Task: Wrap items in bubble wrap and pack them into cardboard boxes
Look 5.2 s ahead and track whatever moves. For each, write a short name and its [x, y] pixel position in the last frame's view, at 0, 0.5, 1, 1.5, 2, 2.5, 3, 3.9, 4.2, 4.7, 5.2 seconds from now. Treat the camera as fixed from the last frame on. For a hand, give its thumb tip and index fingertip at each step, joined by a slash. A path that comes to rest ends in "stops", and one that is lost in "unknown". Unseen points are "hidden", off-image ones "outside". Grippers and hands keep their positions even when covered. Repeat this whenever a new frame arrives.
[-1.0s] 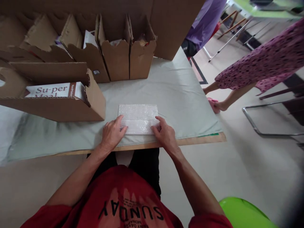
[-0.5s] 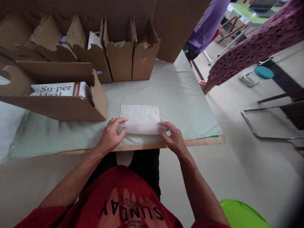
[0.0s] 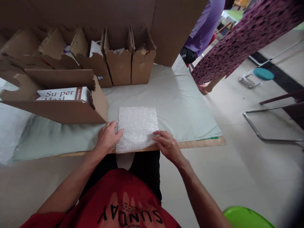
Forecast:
clear bubble wrap sheet: [137, 129] [139, 130] [145, 121] [154, 144] [148, 132] [142, 125] [142, 126] [145, 125] [145, 130] [144, 123] [143, 123]
left hand: [120, 129]/[118, 124] [123, 125]/[121, 116] [134, 113]/[137, 102] [148, 142]/[152, 120] [128, 123]/[127, 124] [125, 117]/[124, 112] [127, 118]/[125, 114] [141, 120]/[141, 111] [147, 123]/[147, 112] [136, 130]/[136, 119] [130, 124]/[129, 112]
right hand: [158, 140]/[151, 140] [156, 120]/[156, 116] [160, 114]/[163, 108] [179, 137]/[174, 135] [170, 124]/[172, 117] [158, 116]/[162, 108] [158, 116]/[162, 108] [152, 119]/[155, 111] [151, 116]/[150, 108] [155, 125]/[154, 116] [154, 124]/[154, 116]

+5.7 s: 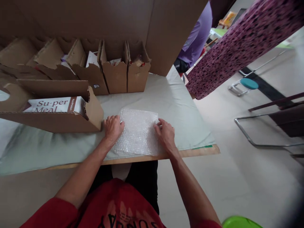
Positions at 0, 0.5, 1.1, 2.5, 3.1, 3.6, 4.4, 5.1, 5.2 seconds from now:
left hand: [121, 121]/[120, 121] [120, 121]/[121, 121] [123, 117]/[122, 112] [122, 117]/[121, 112] [123, 118]/[122, 113] [126, 127]/[126, 119] [133, 152]/[132, 148] [134, 146]/[132, 146] [133, 144]/[132, 146]
right hand: [155, 125]/[157, 120] [157, 122]/[155, 121] [155, 121]/[156, 120] [155, 121]/[153, 117] [156, 121]/[154, 116] [154, 139]/[154, 134] [150, 152]/[150, 150] [150, 141]/[152, 146] [148, 144]/[150, 145]

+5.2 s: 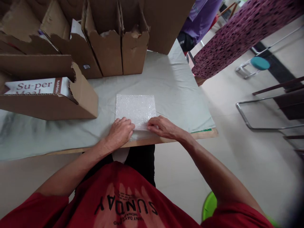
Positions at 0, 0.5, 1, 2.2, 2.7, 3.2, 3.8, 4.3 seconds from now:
clear bubble wrap sheet: [136, 113] [138, 116] [138, 116] [139, 114] [140, 115] [144, 119] [142, 125] [142, 121]
left hand: [131, 130]/[130, 131] [124, 128]/[122, 130] [125, 119]/[124, 115] [125, 111]/[123, 111] [124, 111]/[123, 104] [133, 123]/[138, 112] [140, 130]/[137, 127] [138, 132]/[139, 128]
right hand: [147, 129]/[148, 130] [151, 129]/[153, 134] [153, 124]/[155, 116] [154, 115]/[154, 111] [152, 113]/[152, 109] [154, 117]/[155, 115] [146, 117]/[154, 105] [137, 135]/[145, 106]

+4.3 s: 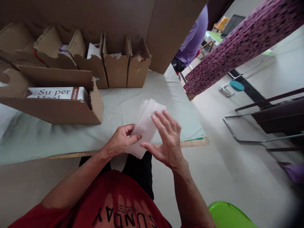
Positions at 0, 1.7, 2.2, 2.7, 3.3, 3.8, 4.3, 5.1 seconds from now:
clear bubble wrap sheet: [145, 127] [105, 110] [3, 64] outside [67, 75] [91, 89] [91, 90] [86, 91]
left hand: [142, 136]/[142, 133] [93, 112]/[99, 109] unknown
right hand: [141, 138]/[149, 114] [92, 119]/[99, 112] [23, 67]/[25, 24] [5, 18]/[45, 35] [95, 82]/[97, 80] [99, 98]/[96, 94] [99, 102]/[95, 97] [108, 107]/[107, 102]

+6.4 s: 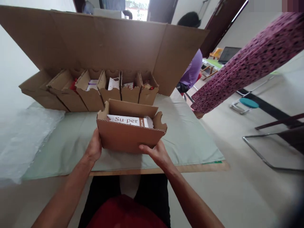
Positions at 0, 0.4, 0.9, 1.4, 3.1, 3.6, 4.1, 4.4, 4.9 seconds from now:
cardboard box with Super Meal carton: [129, 130] [138, 125] [147, 124] [151, 128] [186, 128] [184, 119] [175, 96] [173, 94] [171, 92]
left hand: [104, 124]/[113, 122] [108, 122]/[115, 118] [117, 118]/[126, 117] [120, 126]/[127, 123] unknown
right hand: [143, 144]/[146, 134] [149, 139]/[152, 131] [156, 137]/[159, 129] [160, 142]/[163, 135] [177, 155]/[195, 146] [178, 139]/[188, 132] [168, 111]/[179, 105] [167, 108]/[176, 103] [165, 100]/[161, 96]

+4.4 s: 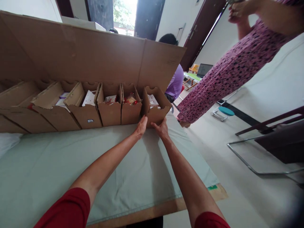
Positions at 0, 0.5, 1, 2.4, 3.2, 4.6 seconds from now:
cardboard box with red-ended snack packet: [131, 105] [131, 105] [127, 116] [102, 172] [97, 158] [104, 137]
left hand: [147, 115]/[147, 114] [133, 139]/[133, 138] [117, 163]/[121, 158] [40, 180]/[75, 159] [57, 168]/[75, 154] outside
right hand: [151, 122]/[160, 115] [145, 116]/[141, 111] [135, 119]/[133, 120] [151, 173]/[155, 150] [121, 173]/[124, 165] [116, 155]/[124, 151]

